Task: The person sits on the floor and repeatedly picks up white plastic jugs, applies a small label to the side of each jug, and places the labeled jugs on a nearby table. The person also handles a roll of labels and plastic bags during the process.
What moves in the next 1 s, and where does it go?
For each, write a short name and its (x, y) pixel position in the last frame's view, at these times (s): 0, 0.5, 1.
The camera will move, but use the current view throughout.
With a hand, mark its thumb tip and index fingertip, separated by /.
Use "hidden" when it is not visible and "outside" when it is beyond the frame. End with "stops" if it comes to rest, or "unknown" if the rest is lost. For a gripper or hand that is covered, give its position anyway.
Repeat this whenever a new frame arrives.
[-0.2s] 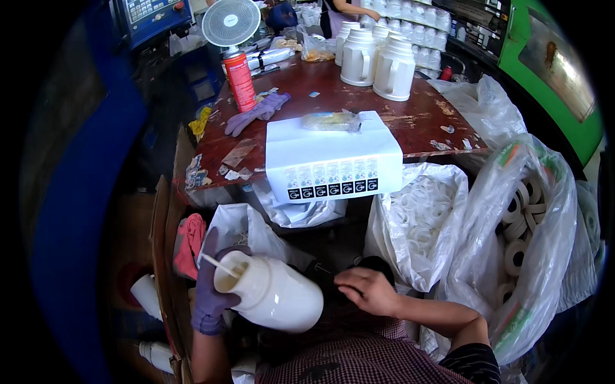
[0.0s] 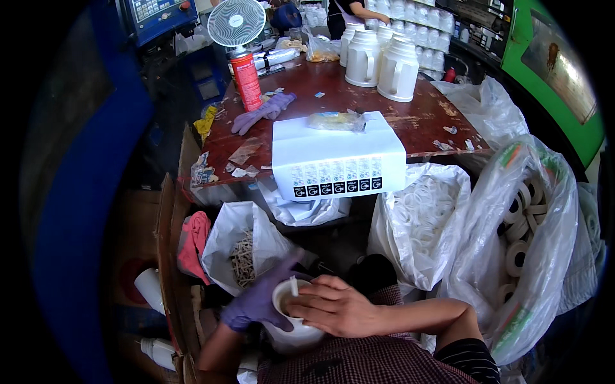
white plastic jug: (293, 317) (309, 330) (264, 293)
left hand: (293, 334)/(292, 250) (309, 358)/(322, 282) (279, 317)/(254, 267)
right hand: (310, 322)/(296, 308) (314, 357)/(321, 342) (295, 316)/(286, 302)

